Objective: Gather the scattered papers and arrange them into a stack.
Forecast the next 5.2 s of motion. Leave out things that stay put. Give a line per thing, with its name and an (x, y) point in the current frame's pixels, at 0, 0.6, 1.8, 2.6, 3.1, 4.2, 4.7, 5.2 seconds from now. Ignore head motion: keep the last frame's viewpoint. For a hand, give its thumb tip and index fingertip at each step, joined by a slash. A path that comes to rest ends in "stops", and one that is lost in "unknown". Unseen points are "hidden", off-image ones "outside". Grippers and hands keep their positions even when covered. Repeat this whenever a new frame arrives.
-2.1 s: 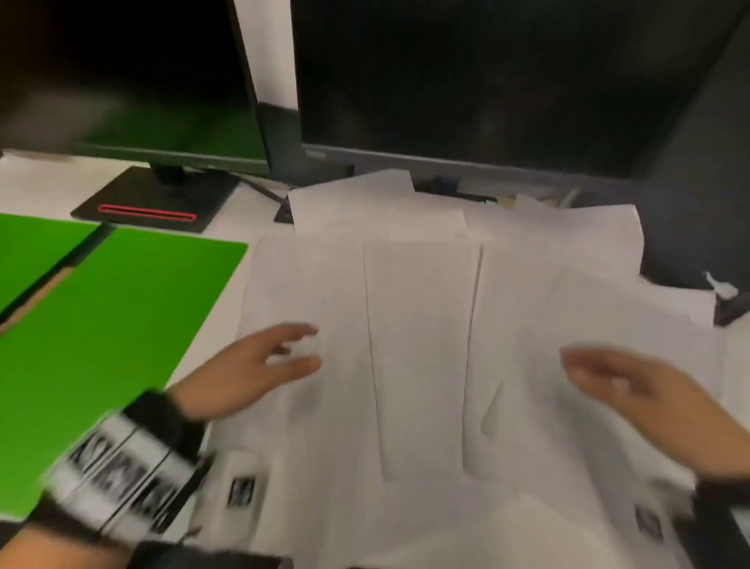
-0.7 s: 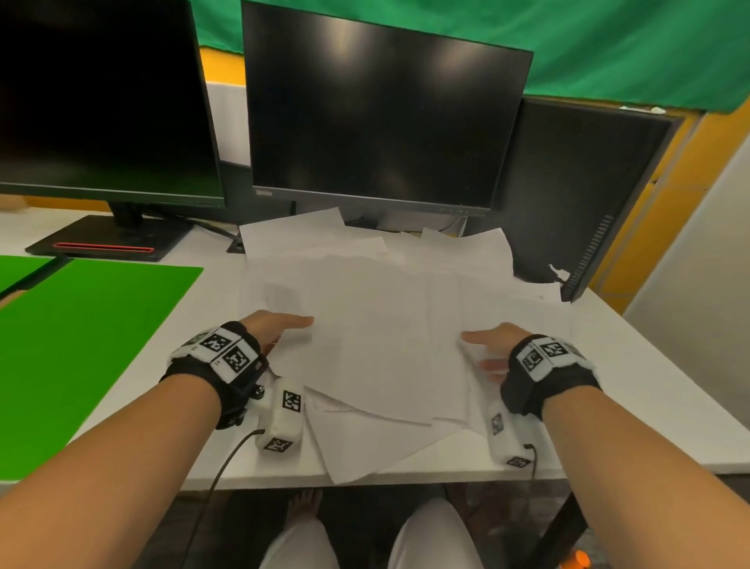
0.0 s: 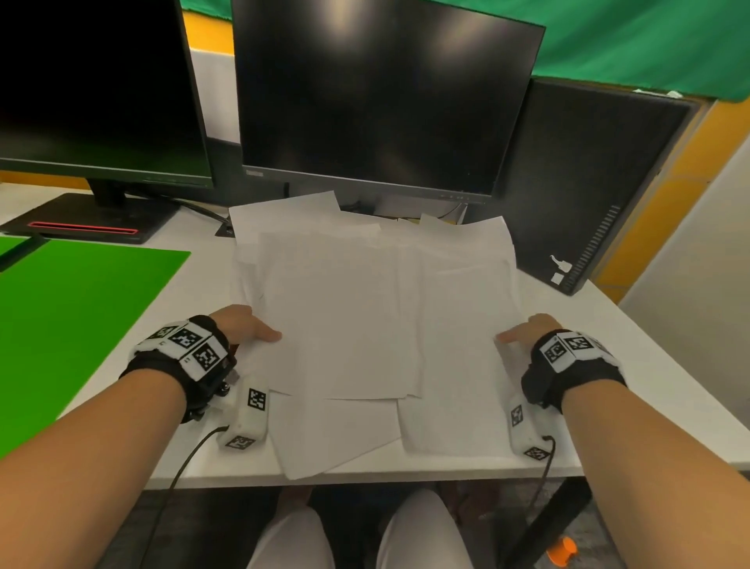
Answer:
stack of white papers: (381, 328) (376, 332) (362, 336) (361, 335) (358, 275) (359, 345) (359, 346) (365, 349)
left hand: (286, 337)/(259, 327) (284, 331)/(264, 323) (287, 342)/(291, 327) (302, 338)/(307, 319) (281, 305)/(293, 284) (309, 313)/(309, 306) (311, 310)/(288, 307) (284, 330)/(284, 317)
right hand: (502, 345)/(521, 337) (486, 331)/(518, 323) (424, 336)/(435, 322) (419, 322)/(418, 316) (426, 307)/(418, 284) (401, 337)/(414, 317) (400, 327)/(427, 309) (485, 366)/(486, 346)

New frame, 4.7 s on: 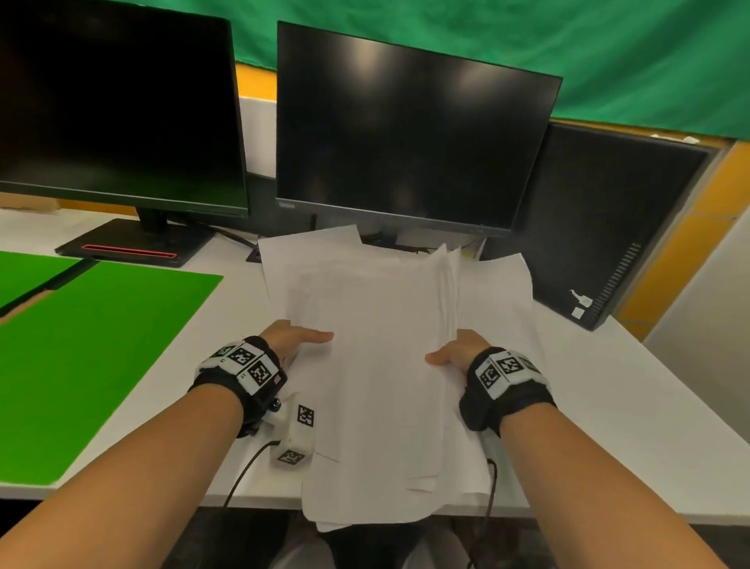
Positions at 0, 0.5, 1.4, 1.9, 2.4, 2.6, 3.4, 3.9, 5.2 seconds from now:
stack of white papers: (379, 373) (385, 377) (387, 381) (387, 381) (377, 380) (367, 381) (381, 379) (394, 219) (388, 193)
left hand: (335, 337)/(312, 332) (308, 355)/(308, 342) (313, 360)/(315, 346) (317, 362)/(314, 347) (314, 330)/(284, 322) (303, 326)/(282, 319) (315, 355)/(326, 327) (312, 234)/(313, 206) (298, 207)/(290, 172)
right hand: (420, 357)/(446, 339) (504, 399)/(506, 379) (466, 383)/(505, 350) (467, 367)/(487, 361) (462, 381)/(485, 361) (458, 365)/(481, 368) (439, 358)/(458, 352) (455, 259)/(469, 240) (449, 221)/(478, 194)

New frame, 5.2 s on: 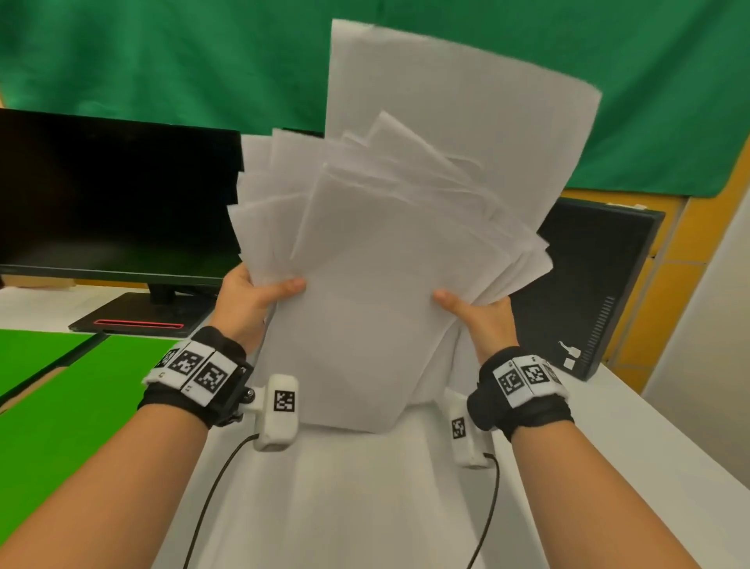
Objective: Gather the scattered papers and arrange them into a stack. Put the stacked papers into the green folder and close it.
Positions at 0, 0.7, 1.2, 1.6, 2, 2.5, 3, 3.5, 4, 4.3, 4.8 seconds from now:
stack of white papers: (381, 270) (374, 302) (368, 284) (376, 248) (370, 285) (359, 306) (361, 307) (355, 328) (369, 301) (375, 314) (372, 319)
left hand: (302, 285)/(295, 255) (296, 313)/(296, 277) (309, 296)/(294, 260) (309, 273)/(301, 255) (326, 287)/(312, 252) (321, 290)/(305, 269) (318, 295)/(306, 272) (317, 287)/(305, 260) (329, 280)/(316, 262) (332, 290)/(315, 273) (333, 238)/(303, 178)
right hand: (435, 291)/(459, 266) (438, 307)/(443, 281) (427, 255)/(440, 233) (439, 275)/(439, 267) (423, 268)/(441, 252) (397, 302)/(405, 300) (422, 242)/(491, 205) (348, 250)/(356, 183) (420, 282)/(430, 278) (430, 287)/(444, 273) (438, 231)/(460, 199)

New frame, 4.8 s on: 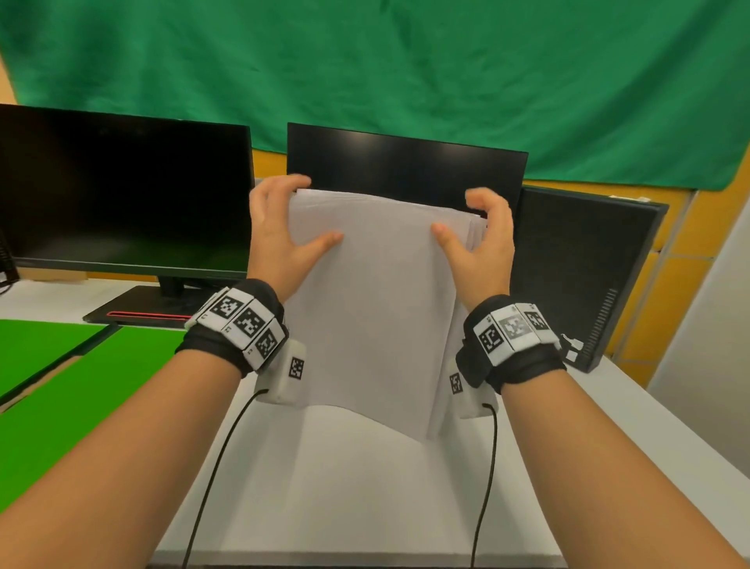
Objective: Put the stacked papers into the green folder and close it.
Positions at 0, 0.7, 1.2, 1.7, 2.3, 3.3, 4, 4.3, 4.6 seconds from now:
stack of white papers: (375, 307) (376, 301) (383, 308) (369, 276) (363, 305) (396, 304) (374, 336) (359, 339) (354, 338)
left hand: (338, 229)/(308, 170) (342, 279)/(328, 259) (349, 332)/(333, 310) (326, 307)/(316, 296) (319, 341)/(315, 319) (323, 273)/(275, 193) (265, 333)/(268, 311) (258, 343)/(261, 315) (264, 341)/(267, 316)
right hand: (440, 222)/(461, 191) (417, 274)/(428, 264) (414, 313)/(425, 303) (420, 308)/(432, 300) (406, 396)/(412, 372) (428, 275)/(427, 281) (505, 305)/(507, 305) (487, 329)/(486, 322) (481, 308)/(470, 306)

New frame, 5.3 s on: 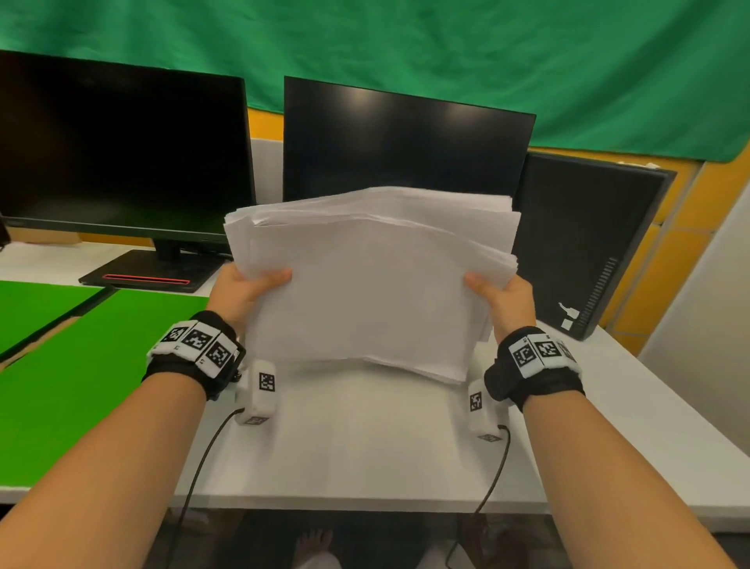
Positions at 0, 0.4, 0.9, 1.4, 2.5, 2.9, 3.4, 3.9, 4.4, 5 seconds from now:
stack of white papers: (373, 284) (368, 309) (369, 307) (369, 296) (383, 232) (388, 274) (387, 274) (394, 264) (395, 282) (391, 271)
left hand: (288, 274)/(285, 254) (289, 287)/(284, 268) (302, 268)/(272, 222) (285, 246)/(273, 232) (341, 240)/(329, 215) (356, 221)/(314, 178) (338, 181)/(303, 136) (345, 225)/(324, 205) (351, 236)/(326, 168) (310, 262)/(308, 253)
right hand: (465, 278)/(471, 265) (455, 290)/(468, 277) (458, 270)/(469, 248) (455, 267)/(465, 258) (438, 234)/(443, 225) (443, 221)/(489, 189) (487, 180)/(494, 155) (447, 244)/(455, 232) (422, 226)/(421, 226) (470, 282)/(474, 269)

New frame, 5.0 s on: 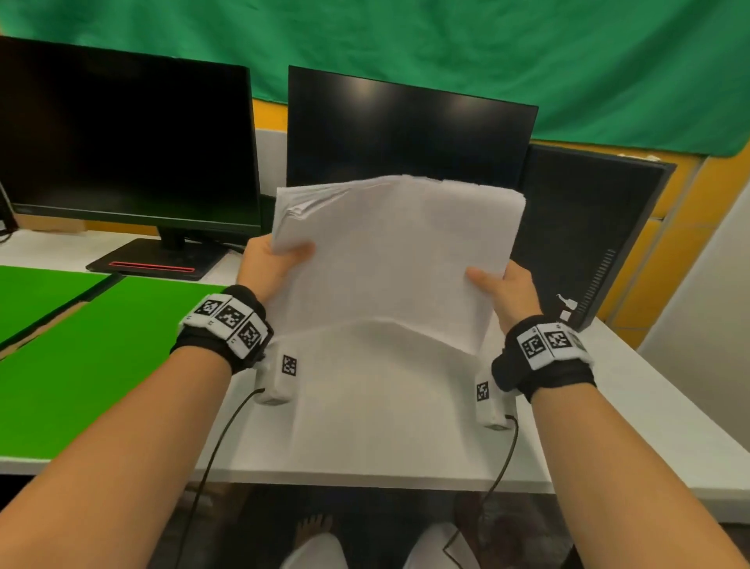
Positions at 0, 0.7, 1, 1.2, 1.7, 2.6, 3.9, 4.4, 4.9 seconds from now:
stack of white papers: (393, 258) (378, 279) (381, 226) (386, 228) (384, 262) (388, 255) (403, 228) (309, 334) (294, 367)
green folder: (70, 331) (70, 331) (70, 331) (70, 331) (70, 331) (70, 331) (185, 382) (204, 387) (165, 405)
left hand: (313, 248)/(312, 240) (347, 243)/(325, 159) (326, 213)/(326, 204) (341, 229)/(334, 210) (342, 213)/(288, 153) (344, 251)/(335, 232) (333, 369)/(319, 354) (130, 426)/(14, 404) (63, 388)/outside
right hand: (469, 270)/(473, 258) (435, 217)/(433, 216) (451, 195)/(540, 145) (429, 231)/(444, 213) (441, 207)/(507, 155) (437, 270)/(436, 264) (433, 291)/(442, 284) (346, 367)/(348, 369) (341, 397)/(356, 390)

